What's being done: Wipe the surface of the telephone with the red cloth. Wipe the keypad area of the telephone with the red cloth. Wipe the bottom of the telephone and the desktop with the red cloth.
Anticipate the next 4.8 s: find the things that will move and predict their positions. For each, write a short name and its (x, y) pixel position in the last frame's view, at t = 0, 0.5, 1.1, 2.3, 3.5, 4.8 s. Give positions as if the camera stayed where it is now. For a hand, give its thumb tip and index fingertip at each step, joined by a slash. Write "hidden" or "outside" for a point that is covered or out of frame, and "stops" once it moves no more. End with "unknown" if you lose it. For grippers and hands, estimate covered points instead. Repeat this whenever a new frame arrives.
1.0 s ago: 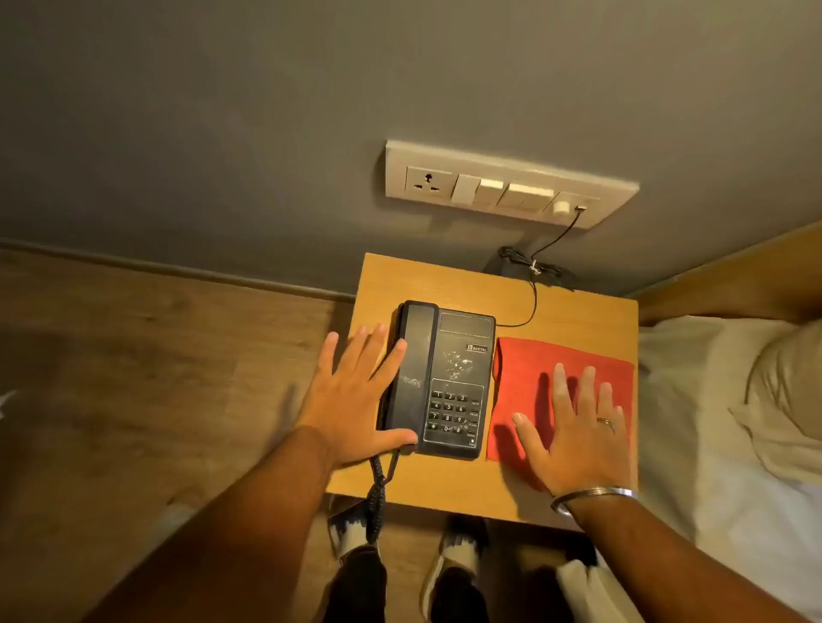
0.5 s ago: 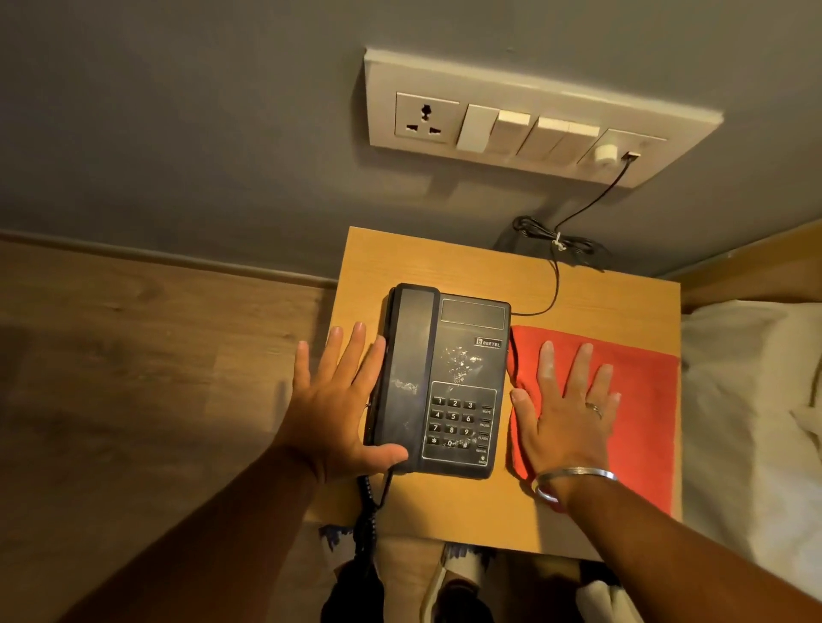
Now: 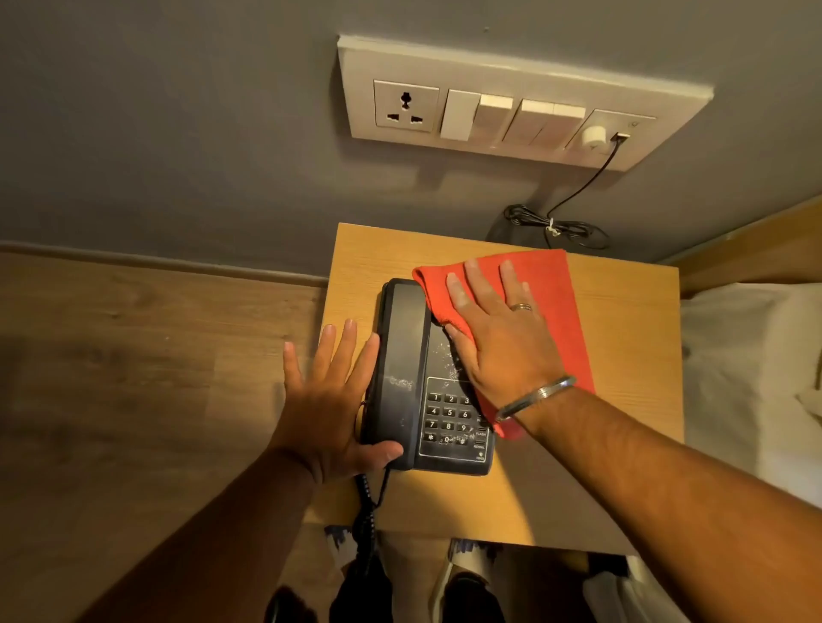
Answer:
red cloth: (516, 334) (521, 461) (466, 382) (499, 426) (524, 433) (505, 455)
left hand: (406, 434)/(375, 337) (406, 434)/(373, 345) (421, 289)/(376, 271) (423, 462)/(401, 368) (430, 463)/(398, 366) (426, 465)/(405, 365)
right hand: (449, 322)/(455, 274) (466, 543)/(440, 485) (405, 385)/(411, 329) (441, 415)/(439, 404) (516, 444)/(506, 427) (457, 471)/(446, 446)

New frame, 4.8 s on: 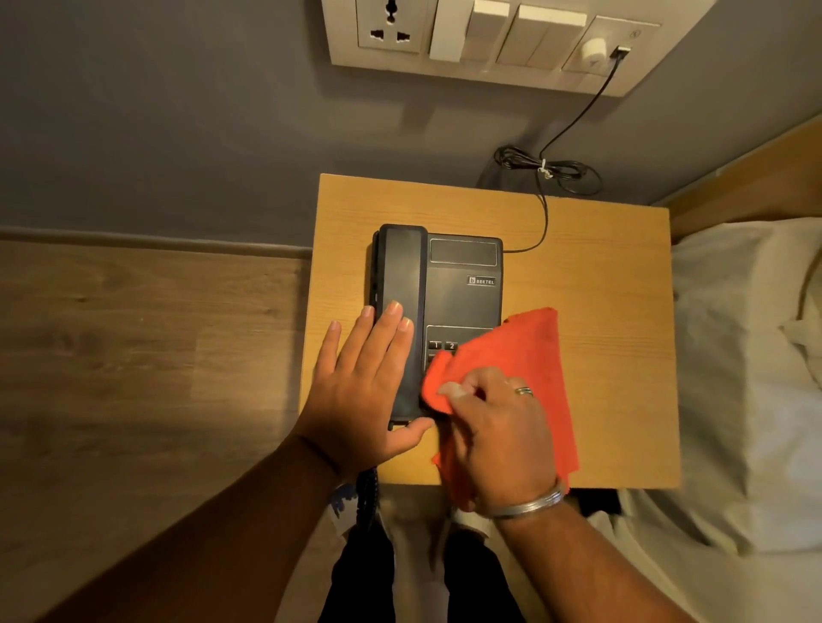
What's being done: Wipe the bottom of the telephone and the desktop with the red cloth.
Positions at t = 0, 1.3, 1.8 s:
red cloth: (507, 398) (607, 448) (592, 363)
left hand: (427, 416)/(401, 315) (451, 422)/(418, 314) (434, 424)/(399, 317)
right hand: (460, 419)/(448, 395) (574, 428)/(556, 375) (540, 363)/(558, 309)

